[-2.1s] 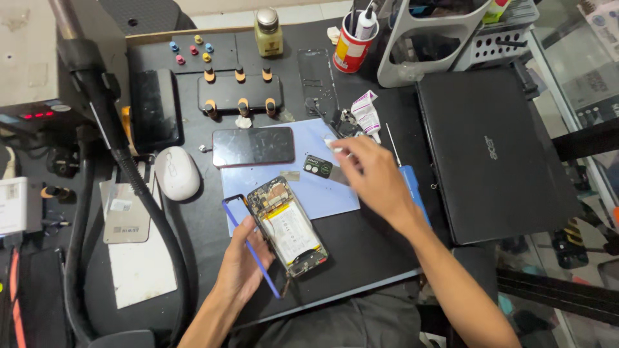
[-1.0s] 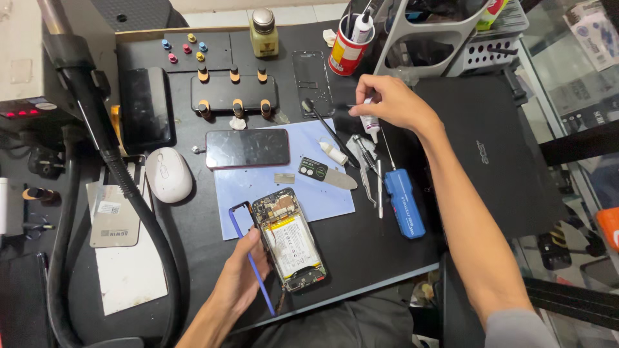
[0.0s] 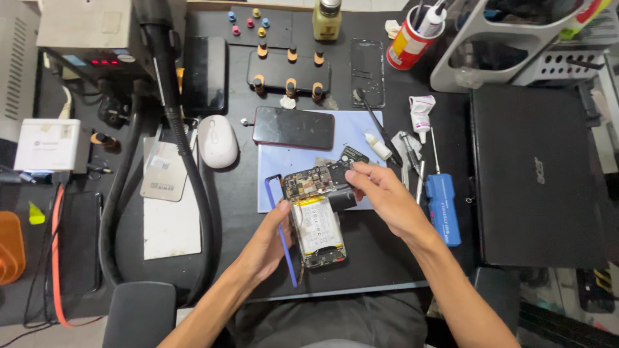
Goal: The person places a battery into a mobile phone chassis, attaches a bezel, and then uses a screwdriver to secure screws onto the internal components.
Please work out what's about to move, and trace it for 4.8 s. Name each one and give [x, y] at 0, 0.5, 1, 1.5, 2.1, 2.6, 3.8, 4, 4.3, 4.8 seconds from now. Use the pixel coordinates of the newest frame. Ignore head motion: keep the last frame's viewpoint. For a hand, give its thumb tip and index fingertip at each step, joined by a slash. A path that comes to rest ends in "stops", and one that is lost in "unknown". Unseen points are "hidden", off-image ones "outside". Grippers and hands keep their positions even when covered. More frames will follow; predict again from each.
open phone chassis with battery: [315, 220] [316, 220] [318, 221] [323, 226] [322, 234] [319, 238] [310, 231] [312, 235] [312, 241] [317, 250]
blue phone bezel: [281, 232] [282, 233] [286, 234] [291, 239] [296, 241] [316, 240] [310, 231] [312, 235] [312, 241] [317, 250]
black motherboard cover plate: [329, 181] [309, 188] [314, 187] [320, 193] [322, 198] [319, 202] [312, 198] [317, 203] [317, 207] [316, 212]
left hand: [286, 203]/[312, 194] [286, 203]/[316, 197] [290, 204]/[319, 201] [297, 211]/[318, 200] [293, 206]/[321, 208] [291, 201]/[315, 216] [292, 199]/[312, 199] [298, 201]/[314, 208] [295, 205]/[314, 204] [290, 196]/[306, 210]
right hand: [343, 176]/[343, 187] [324, 192]/[327, 176] [326, 191]/[333, 171] [315, 194]/[319, 178] [310, 199]/[312, 191] [311, 201]/[311, 193] [329, 187]/[319, 185] [326, 185]/[325, 196] [326, 189]/[326, 199] [321, 194]/[324, 204]

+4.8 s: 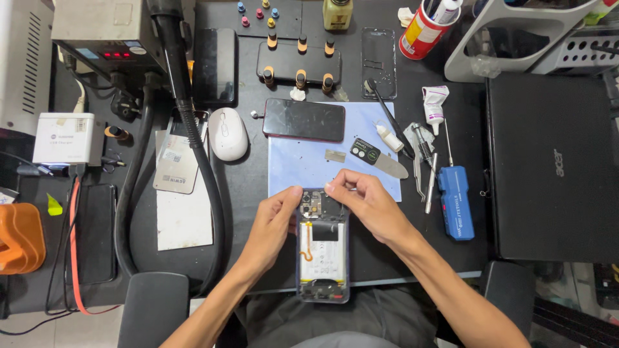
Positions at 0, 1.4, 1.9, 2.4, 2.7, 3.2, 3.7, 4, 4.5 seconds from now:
open phone chassis with battery: [324, 246] [278, 244] [312, 190] [314, 191] [309, 201] [308, 212] [311, 202] [311, 204] [290, 201]
blue phone bezel: [324, 246] [281, 252] [313, 187] [313, 188] [309, 198] [308, 209] [311, 201] [311, 202] [290, 201]
left hand: [296, 192]/[313, 206] [298, 202]/[311, 211] [293, 210]/[290, 178] [289, 201]/[294, 182] [292, 208]/[301, 191] [303, 214]/[306, 197] [298, 211]/[301, 195] [303, 211]/[305, 191] [270, 189]/[274, 180]
right hand: [328, 189]/[330, 200] [318, 232]/[310, 215] [347, 191]/[343, 176] [348, 189]/[344, 174] [335, 204]/[330, 188] [323, 218]/[316, 195] [343, 204]/[330, 188] [344, 205]/[332, 192] [322, 213]/[324, 201]

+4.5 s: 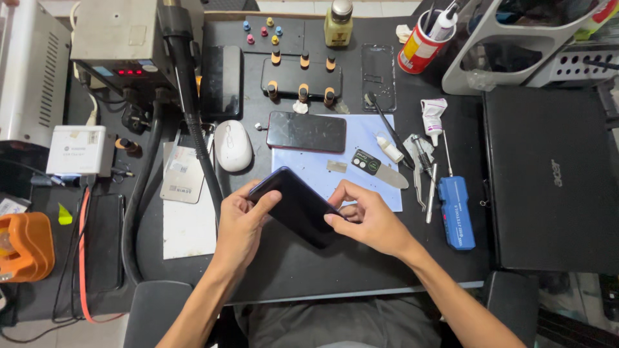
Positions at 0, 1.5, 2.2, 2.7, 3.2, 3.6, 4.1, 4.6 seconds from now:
open phone chassis with battery: [295, 207] [353, 197] [350, 176] [335, 184] [336, 173] [333, 164] [342, 194] [332, 208]
blue phone bezel: [295, 207] [352, 187] [350, 170] [335, 180] [336, 175] [333, 164] [342, 194] [332, 208]
black motherboard cover plate: hidden hidden hidden hidden hidden [317, 143] [336, 160] [344, 174]
left hand: [276, 195]/[280, 186] [347, 194]/[351, 189] [318, 187]/[324, 172] [334, 200]/[328, 152] [309, 180]/[313, 155] [313, 181]/[317, 147] [332, 193]/[337, 169] [330, 192]/[338, 174]
right hand: [326, 219]/[329, 208] [367, 197]/[359, 181] [380, 181]/[384, 157] [372, 183]/[369, 169] [380, 180]/[385, 169] [340, 206]/[338, 196] [382, 173]/[384, 162] [443, 132]/[444, 140]

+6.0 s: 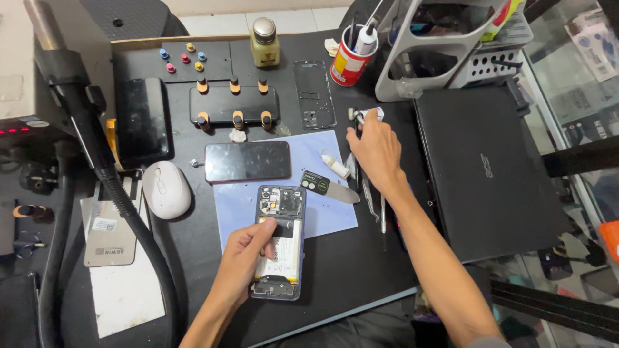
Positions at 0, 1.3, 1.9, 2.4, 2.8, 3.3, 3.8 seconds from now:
open phone chassis with battery: [279, 243] [233, 204] [235, 203] [236, 205] [236, 205] [238, 205] [227, 200]
blue phone bezel: [279, 243] [233, 204] [235, 203] [236, 205] [236, 205] [238, 205] [227, 200]
black motherboard cover plate: [281, 205] [228, 167] [231, 168] [231, 168] [232, 169] [233, 169] [220, 164]
black toothbrush: [353, 140] hidden hidden hidden hidden hidden [373, 155]
black screen panel holding screws: [314, 94] [332, 89] [333, 86] [333, 85] [334, 83] [338, 90] [321, 139]
left hand: [267, 222]/[268, 255] [215, 184]/[219, 218] [218, 184]/[221, 216] [218, 186]/[219, 218] [219, 186]/[219, 219] [221, 187]/[223, 219] [219, 192]/[226, 183]
right hand: [347, 129]/[364, 126] [322, 122]/[355, 100] [321, 118]/[357, 100] [326, 119]/[361, 96] [325, 120]/[359, 95] [333, 120]/[361, 101] [331, 186]/[359, 161]

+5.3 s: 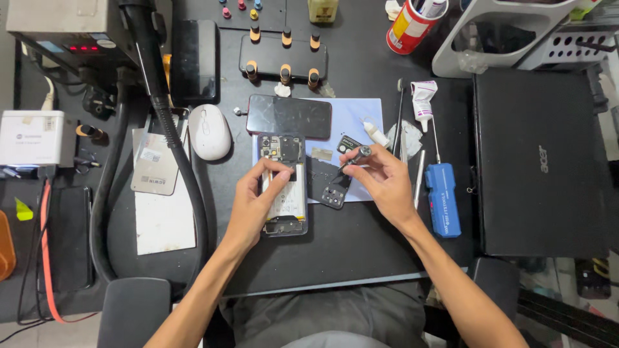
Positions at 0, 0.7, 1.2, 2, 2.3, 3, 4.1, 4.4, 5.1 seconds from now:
open phone chassis with battery: [282, 186] [300, 199] [298, 201] [301, 203] [308, 208] [312, 218] [311, 215] [308, 211] [279, 189]
blue phone bezel: [282, 186] [300, 199] [298, 201] [301, 203] [308, 208] [312, 218] [311, 215] [308, 211] [279, 189]
black motherboard cover plate: [282, 151] [305, 165] [301, 164] [307, 165] [314, 169] [318, 182] [318, 180] [314, 175] [277, 153]
gray precision screwdriver: [352, 159] [359, 171] [354, 179] [355, 189] [348, 185] [332, 183] [342, 182] [339, 172] [361, 154]
left hand: [286, 176]/[288, 179] [312, 206]/[316, 191] [306, 199]/[308, 199] [305, 196]/[309, 201] [313, 203]/[313, 180] [315, 208]/[301, 161] [312, 206]/[295, 159] [307, 204]/[290, 156] [285, 182]/[288, 184]
right hand: [350, 171]/[350, 158] [358, 176]/[365, 161] [350, 186]/[358, 172] [349, 198]/[358, 183] [348, 197]/[355, 173] [332, 194]/[346, 181] [336, 185]/[355, 178] [346, 179]/[364, 165] [367, 157]/[383, 143]

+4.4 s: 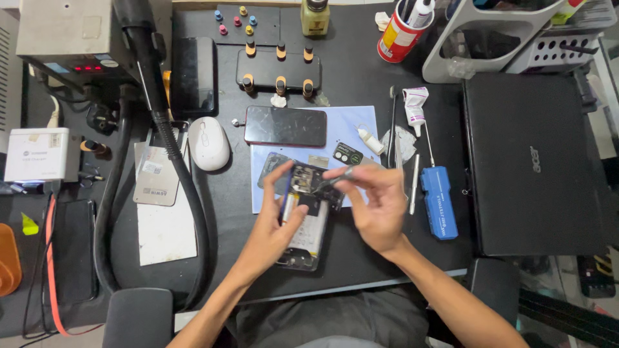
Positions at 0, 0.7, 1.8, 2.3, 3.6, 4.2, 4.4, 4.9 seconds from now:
open phone chassis with battery: [306, 217] [277, 197] [287, 207] [294, 212] [259, 195] stops
blue phone bezel: [306, 217] [277, 197] [287, 207] [294, 212] [259, 195] stops
black motherboard cover plate: [310, 183] [275, 162] [289, 171] [298, 175] [245, 161] stops
gray precision screwdriver: [334, 179] [356, 161] [345, 187] [330, 199] [308, 222] [304, 215] [305, 217] [308, 221]
left hand: [305, 211]/[287, 165] [283, 190]/[286, 192] [288, 194]/[295, 200] [290, 195]/[297, 206] [258, 183]/[241, 154] [257, 184]/[242, 158] [256, 183]/[243, 158] [256, 182]/[246, 161]
right hand: [341, 185]/[357, 171] [362, 164]/[377, 150] [355, 193]/[384, 183] [337, 209]/[363, 199] [305, 231]/[322, 219] [309, 224]/[317, 213] [307, 224]/[320, 214] [306, 231]/[322, 220]

